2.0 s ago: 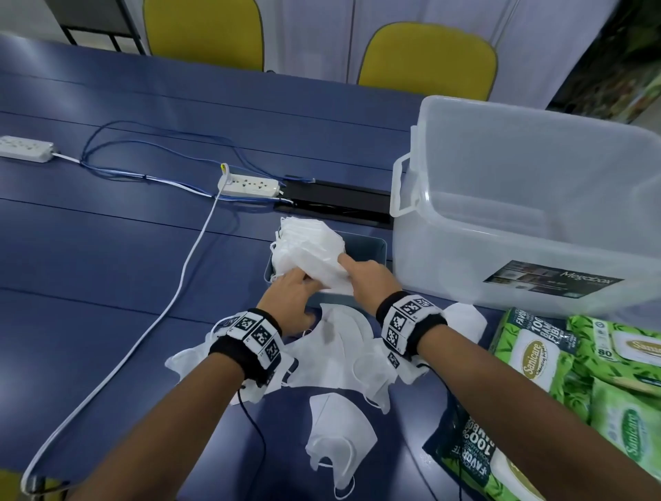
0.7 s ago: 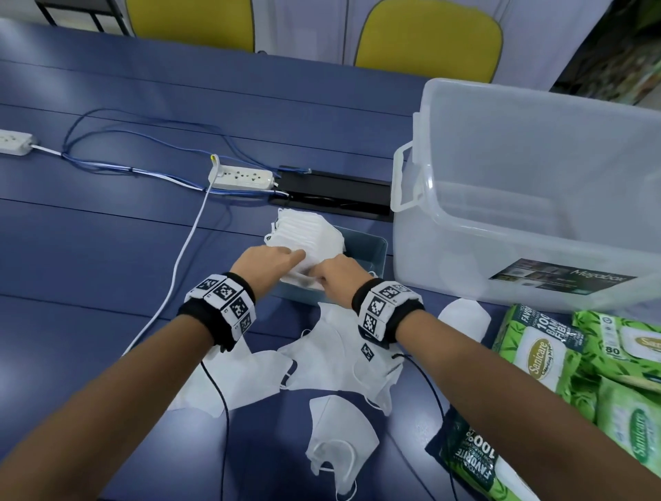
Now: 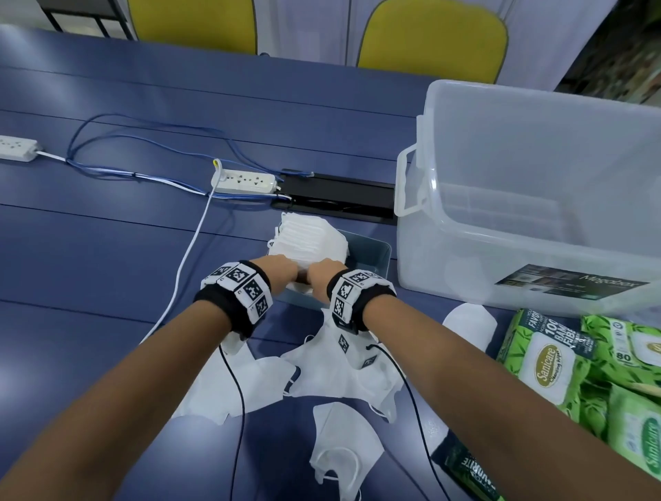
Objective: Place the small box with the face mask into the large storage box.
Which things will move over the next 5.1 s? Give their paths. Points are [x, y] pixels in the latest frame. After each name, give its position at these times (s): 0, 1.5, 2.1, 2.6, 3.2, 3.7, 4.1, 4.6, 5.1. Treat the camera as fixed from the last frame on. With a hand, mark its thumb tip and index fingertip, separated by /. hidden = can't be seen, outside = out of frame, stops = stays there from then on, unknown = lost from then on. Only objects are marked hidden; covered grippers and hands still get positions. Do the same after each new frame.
thick stack of white face masks: [309, 241] [308, 257] stops
bunch of white face masks: [339, 364] [339, 364] [363, 358] [376, 363] [390, 374] [360, 378] [344, 381] [325, 381] [406, 385]
white folded face mask: [470, 324] [470, 324] [438, 352] [446, 382] [407, 370] hidden hidden hidden hidden
left hand: [281, 275]/[292, 277] [300, 359]/[313, 314] [327, 367]/[327, 326] [366, 352]/[342, 329] [363, 329]/[369, 335] [351, 339]/[354, 345] [326, 371]/[325, 347] [300, 367]/[322, 364] [379, 350]/[391, 347]
right hand: [316, 284]/[314, 283] [428, 359]/[434, 313] [448, 365]/[446, 334] [458, 379]/[449, 366] [405, 340]/[409, 341] [369, 345]/[379, 348] [384, 341]/[403, 322] [396, 336]/[399, 340] [436, 351]/[448, 371]

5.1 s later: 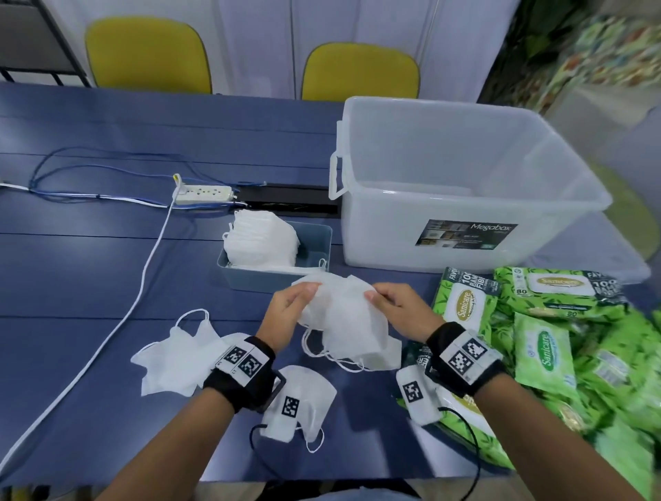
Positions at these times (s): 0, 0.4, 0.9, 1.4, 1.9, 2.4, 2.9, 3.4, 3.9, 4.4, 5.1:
bunch of white face masks: [341, 315] [343, 319] [337, 337] [319, 312] [311, 312] [322, 303] [331, 310] [324, 314] [246, 317] [220, 340] [187, 356]
white folded face mask: [309, 398] [309, 398] [309, 398] [309, 398] [309, 398] [309, 398] [309, 398] [309, 398] [293, 397] [277, 391] [197, 354]
fanned pile of white face masks: [184, 358] [184, 358] [184, 358] [184, 358] [184, 358] [184, 358] [184, 358] [184, 358] [184, 358] [184, 358] [198, 358]
left hand: [314, 285]/[327, 288] [326, 286]/[336, 285] [331, 289]/[332, 268] [312, 301]/[298, 265] [300, 301]/[312, 296] [336, 326]/[332, 295] [322, 293]/[323, 303] [316, 300]/[314, 285] [224, 303]/[242, 288] [209, 323]/[223, 314] [178, 341]/[144, 308]
right hand: [365, 290]/[379, 309] [366, 294]/[374, 316] [335, 311]/[345, 319] [353, 308]/[365, 303] [378, 346]/[376, 323] [355, 315]/[356, 309] [354, 298]/[355, 296] [331, 301]/[349, 304] [301, 398]/[311, 372] [277, 376]/[287, 376] [221, 335]/[239, 327]

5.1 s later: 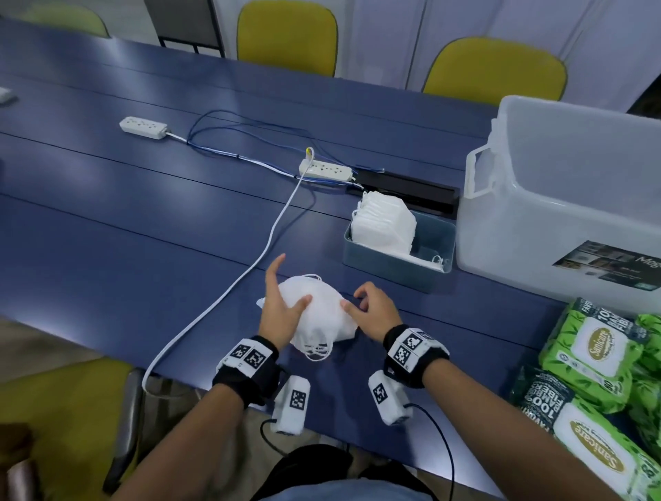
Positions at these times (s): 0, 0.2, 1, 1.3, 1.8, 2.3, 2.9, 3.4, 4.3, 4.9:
bunch of white face masks: [316, 313] [275, 287] [264, 292] [358, 301] [441, 294] [458, 289] [465, 294] [459, 279] [462, 289] [469, 314]
fanned pile of white face masks: [302, 318] [307, 320] [347, 293] [408, 284] [448, 284] [450, 278] [454, 284] [447, 266] [444, 277] hidden
left hand: [310, 298]/[289, 260] [263, 283]/[270, 272] [247, 290]/[260, 273] [359, 273]/[366, 284] [436, 270]/[439, 269] [453, 269]/[456, 271] [463, 273]/[458, 284] [450, 254]/[450, 262] [443, 258]/[455, 273] [458, 272]/[469, 283]
right hand: [341, 303]/[356, 300] [313, 321]/[344, 292] [350, 303]/[355, 299] [413, 291]/[413, 295] [496, 316]/[504, 313] [545, 299]/[541, 297] [573, 265]/[580, 252] [548, 300]/[549, 284] [549, 284]/[549, 290] [486, 331]/[486, 300]

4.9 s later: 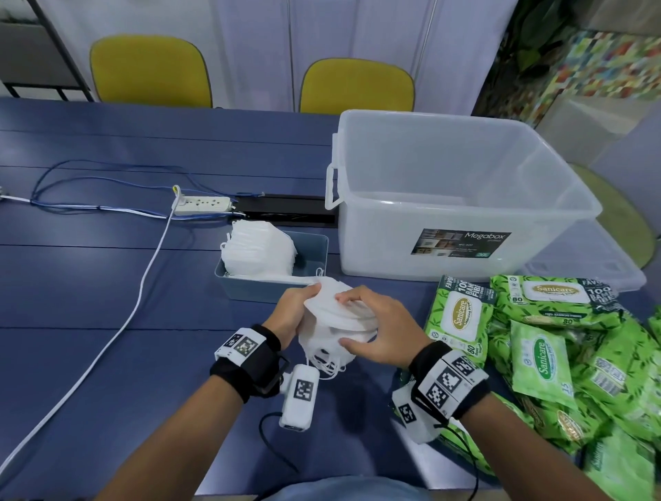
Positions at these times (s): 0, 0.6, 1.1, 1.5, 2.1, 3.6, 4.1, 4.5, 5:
bunch of white face masks: [333, 323] [351, 298] [348, 318] [345, 319] [341, 300] [350, 295] [352, 295] [349, 294] [347, 301]
left hand: [319, 285]/[334, 292] [322, 256]/[342, 279] [323, 259]/[340, 292] [334, 282]/[346, 286] [325, 265]/[330, 270] [335, 266]/[328, 281] [333, 263]/[325, 271] [326, 266]/[324, 272] [323, 270]/[332, 254]
right hand: [344, 337]/[340, 307] [385, 272]/[386, 289] [357, 289]/[359, 284] [359, 280]/[355, 281] [376, 301]/[373, 298] [383, 263]/[376, 257] [383, 278]/[380, 272] [375, 278]/[374, 277] [367, 281]/[365, 282]

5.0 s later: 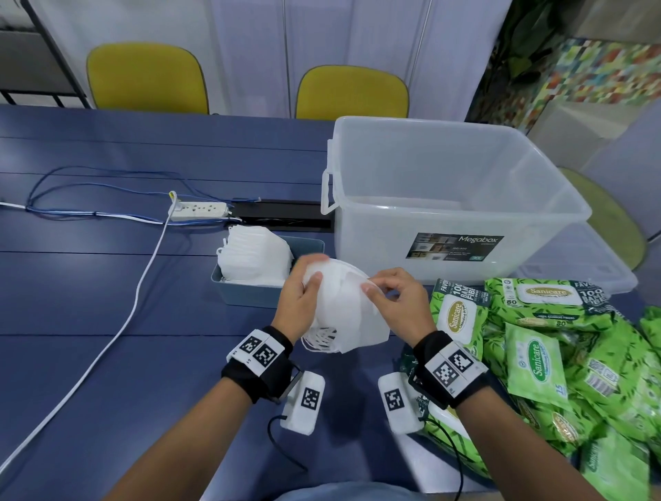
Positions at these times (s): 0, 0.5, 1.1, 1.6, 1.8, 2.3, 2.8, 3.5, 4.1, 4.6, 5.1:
bunch of white face masks: [343, 305] [347, 312] [345, 316] [351, 298] [356, 292] [357, 296] [362, 306] [327, 289] [294, 260] [303, 256] [300, 257]
left hand: [319, 274]/[327, 258] [356, 303]/[346, 262] [350, 304]/[340, 257] [344, 291]/[337, 262] [344, 300]/[340, 261] [357, 304]/[347, 256] [358, 299]/[356, 291] [334, 282]/[341, 282] [290, 256]/[291, 252] [298, 242]/[288, 244] [298, 226]/[290, 228]
right hand: [363, 285]/[361, 286] [343, 283]/[344, 262] [349, 310]/[343, 266] [362, 313]/[364, 283] [364, 304]/[373, 272] [363, 306]/[364, 261] [356, 308]/[361, 291] [352, 295]/[338, 283] [344, 280]/[312, 261] [323, 298]/[313, 285] [321, 269]/[323, 254]

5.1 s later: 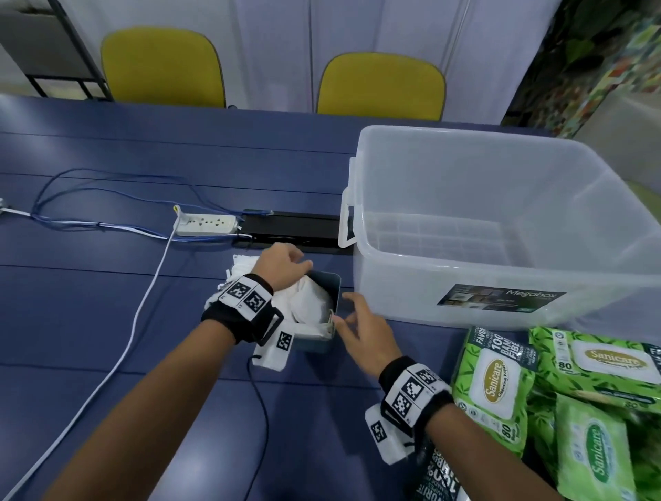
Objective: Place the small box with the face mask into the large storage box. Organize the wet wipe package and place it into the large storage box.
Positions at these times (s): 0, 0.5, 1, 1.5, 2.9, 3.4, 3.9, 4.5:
small blue-gray box: [287, 312] [279, 315] [228, 296] [372, 139] [436, 209] [416, 219] [412, 229] [412, 229]
thick stack of white face masks: [246, 274] [263, 290] [197, 272] [320, 74] [420, 189] [398, 200] [398, 210] [398, 210]
bunch of white face masks: [311, 302] [311, 302] [269, 282] [445, 115] [456, 198] [436, 208] [434, 218] [434, 218]
left hand: [310, 262]/[301, 261] [240, 271]/[233, 292] [152, 259]/[169, 296] outside/[254, 96] [450, 168]/[420, 189] [459, 286]/[445, 273] [413, 284]/[445, 272] [485, 404]/[479, 360]
right hand: [334, 318]/[339, 296] [329, 314]/[330, 323] [301, 299]/[304, 308] [483, 143]/[486, 179] [465, 225]/[458, 222] [457, 219]/[451, 221] outside/[640, 233] [609, 486]/[616, 459]

